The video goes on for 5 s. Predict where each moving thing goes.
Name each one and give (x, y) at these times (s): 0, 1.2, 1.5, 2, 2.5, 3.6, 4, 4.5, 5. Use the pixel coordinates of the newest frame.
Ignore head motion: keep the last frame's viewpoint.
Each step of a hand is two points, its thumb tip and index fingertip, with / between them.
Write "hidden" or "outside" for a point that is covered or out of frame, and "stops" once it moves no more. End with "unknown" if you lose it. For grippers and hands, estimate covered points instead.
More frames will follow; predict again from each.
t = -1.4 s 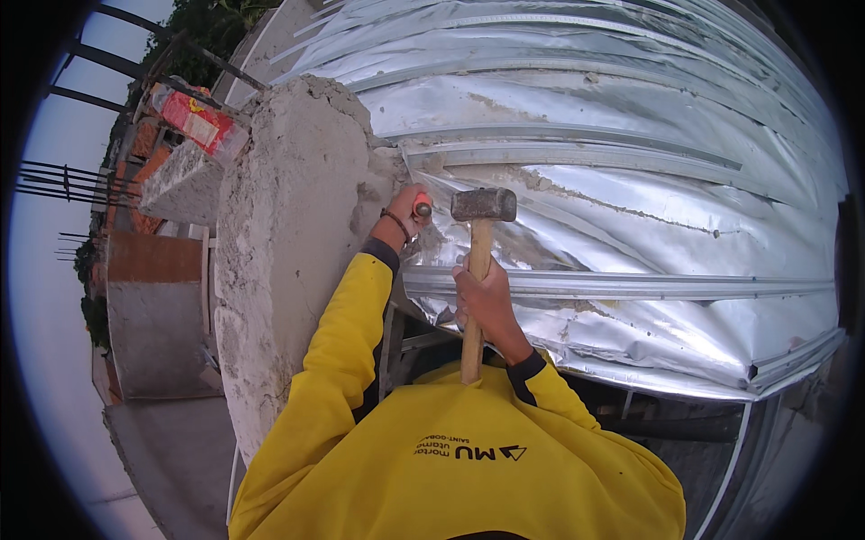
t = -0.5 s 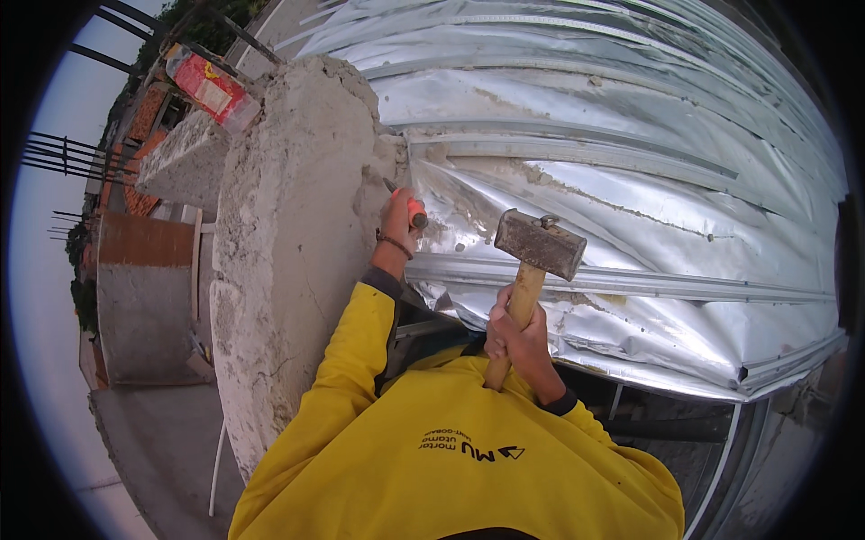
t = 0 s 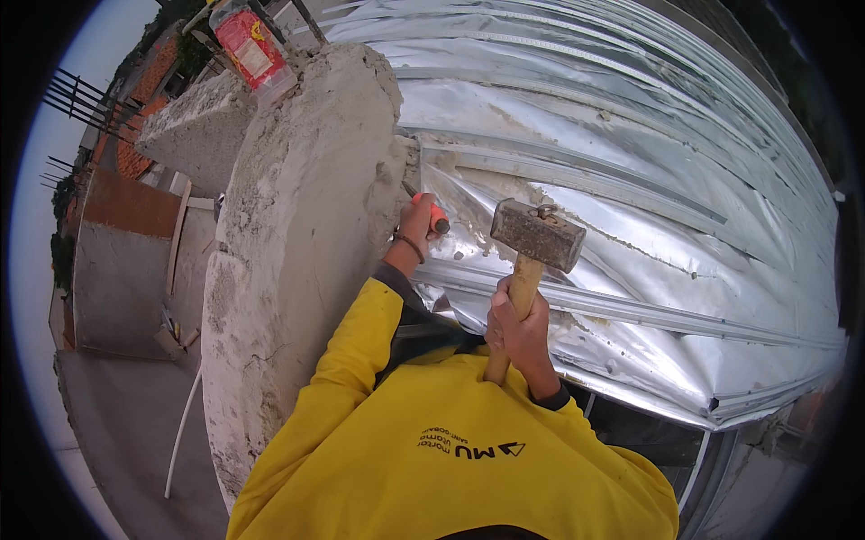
wooden-handled sledge hammer: (526, 275) (472, 217) (695, 231) (564, 184) (446, 202) (450, 216) (618, 230) (479, 225) (463, 233)
chisel with orange grip: (430, 213) (435, 172) (430, 168) (434, 168) (424, 168) (431, 173) (428, 172) (423, 179) (414, 180)
left hand: (432, 195)/(430, 200) (428, 153)/(430, 160) (425, 152)/(427, 159) (430, 153)/(432, 160) (423, 155)/(422, 160) (428, 155)/(429, 161) (426, 155)/(424, 162) (420, 160)/(420, 166) (417, 161)/(416, 167)
right hand: (494, 293)/(497, 295) (449, 226)/(455, 234) (659, 183)/(645, 189) (507, 192)/(517, 199) (426, 222)/(435, 226) (436, 222)/(446, 226) (539, 186)/(554, 197) (439, 228)/(445, 234) (433, 242)/(440, 247)

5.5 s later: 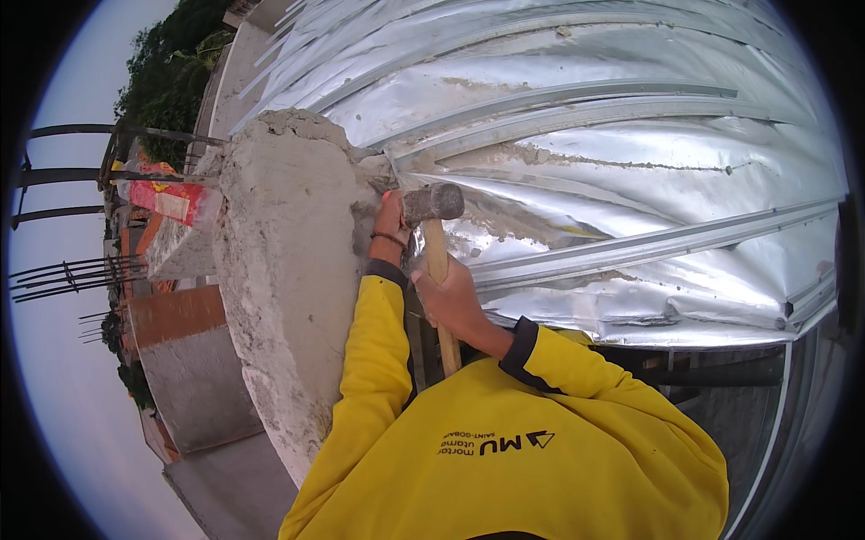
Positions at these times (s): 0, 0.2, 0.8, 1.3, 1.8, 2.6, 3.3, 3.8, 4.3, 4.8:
wooden-handled sledge hammer: (435, 246) (486, 238) (467, 237) (449, 246) (441, 254) (417, 252) (464, 241) (451, 237) (458, 244) (449, 243)
left hand: (397, 190)/(395, 193) (402, 181)/(400, 185) (399, 172)/(398, 179) (397, 177)/(398, 182) (400, 182)/(401, 184) (389, 188)/(387, 190) (395, 175)/(393, 179) stops
right hand: (417, 271)/(427, 272) (444, 255)/(456, 257) (432, 255)/(443, 255) (424, 265)/(433, 267) (423, 277)/(426, 278) (408, 270)/(415, 270) (436, 259)/(440, 256) (425, 256)/(433, 256) (428, 259)/(437, 259) (426, 264)/(433, 262)

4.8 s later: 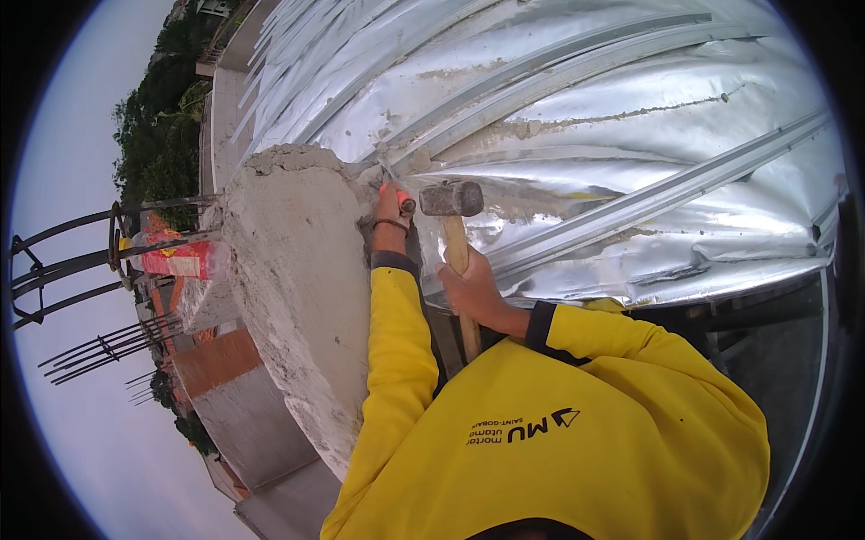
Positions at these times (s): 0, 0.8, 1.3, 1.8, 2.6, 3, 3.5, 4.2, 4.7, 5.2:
wooden-handled sledge hammer: (456, 240) (564, 221) (607, 228) (614, 246) (559, 286) (547, 296) (573, 205) outside (402, 9) (428, 106)
chisel with orange grip: (401, 197) (448, 178) (428, 188) (429, 175) (406, 222) (418, 226) (398, 172) (379, 139) stops
left hand: (395, 183)/(393, 188) (454, 169)/(453, 169) (423, 172)/(422, 177) (423, 160)/(426, 165) (403, 206)/(403, 211) (405, 209)/(408, 215) (383, 159)/(399, 160) (361, 128)/(382, 142) (358, 131)/(380, 146) (354, 134)/(368, 136)
right hand: (438, 266)/(445, 263) (536, 251)/(550, 250) (570, 257)/(585, 258) (574, 279)/(592, 274) (532, 333)/(535, 323) (525, 339)/(528, 331) (561, 241)/(543, 218) outside (377, 0)/(385, 9) (414, 107)/(426, 109)

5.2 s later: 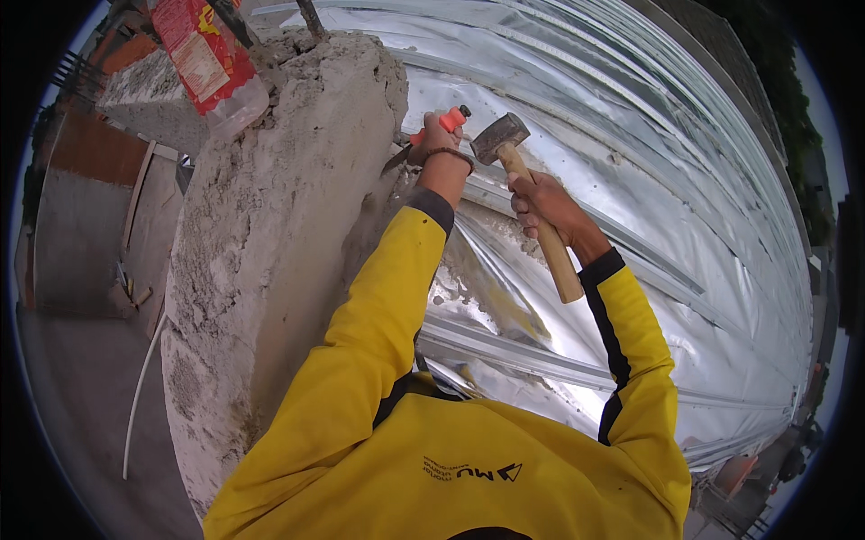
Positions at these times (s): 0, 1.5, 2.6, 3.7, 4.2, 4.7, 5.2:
wooden-handled sledge hammer: (524, 184) (612, 135) (522, 155) (604, 87) (638, 123) (533, 159) (538, 131)
left hand: (426, 112)/(432, 125) (421, 113)/(424, 127) (423, 113)/(428, 125) (424, 127)/(429, 136) stops
right hand: (517, 172)/(519, 182) (605, 116)/(603, 121) (527, 132)/(529, 135) (587, 74)/(590, 83) (632, 108)/(629, 113) (522, 156)/(524, 154) (536, 120)/(540, 122)

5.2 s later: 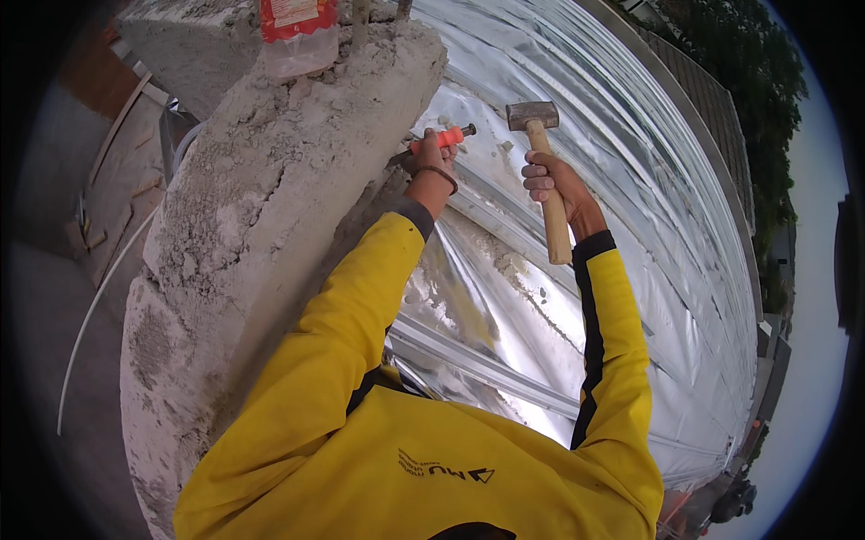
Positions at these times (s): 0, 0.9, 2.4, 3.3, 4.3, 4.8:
wooden-handled sledge hammer: (545, 162) (549, 340) (413, 367) (393, 376) (386, 353) (390, 350)
chisel with orange grip: (435, 142) (430, 139) (361, 237) (358, 239) (356, 242) (361, 236)
left hand: (429, 127)/(433, 134) (424, 127)/(428, 133) (365, 218)/(377, 222) stops
right hand: (546, 152)/(548, 155) (530, 344)/(531, 345) (412, 345)/(424, 341) (399, 364)/(407, 356) (393, 353)/(400, 347) (396, 352)/(398, 342)

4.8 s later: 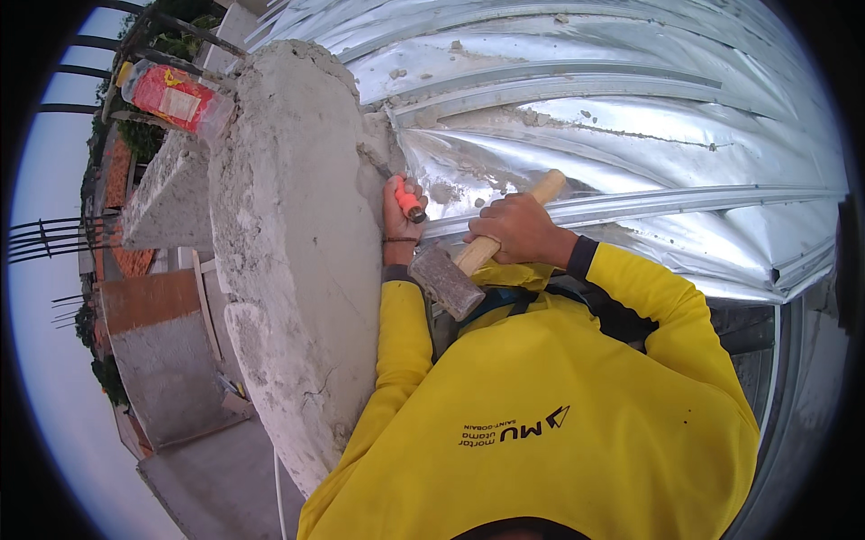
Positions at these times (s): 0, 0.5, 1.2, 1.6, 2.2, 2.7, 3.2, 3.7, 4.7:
wooden-handled sledge hammer: (480, 251) (483, 257) (480, 213) (507, 265) (489, 219) (523, 216) (522, 233) (522, 217) (526, 196)
chisel with orange grip: (401, 193) (401, 192) (405, 190) (408, 193) (411, 193) (439, 177) (427, 171) (411, 165) (422, 176)
left hand: (392, 179)/(404, 177) (394, 178)/(406, 178) (398, 176)/(408, 175) (399, 178)/(408, 176) (403, 175)/(411, 175) (445, 168)/(438, 174) (426, 157)/(429, 161) (405, 144)/(408, 148) (419, 157)/(424, 162)
right hand: (487, 250)/(480, 239) (488, 247)/(485, 238) (486, 227)/(483, 216) (491, 237)/(491, 225) (499, 217)/(494, 206) (522, 208)/(530, 207) (518, 207)/(540, 214) (518, 197)/(537, 202) (519, 183)/(532, 185)

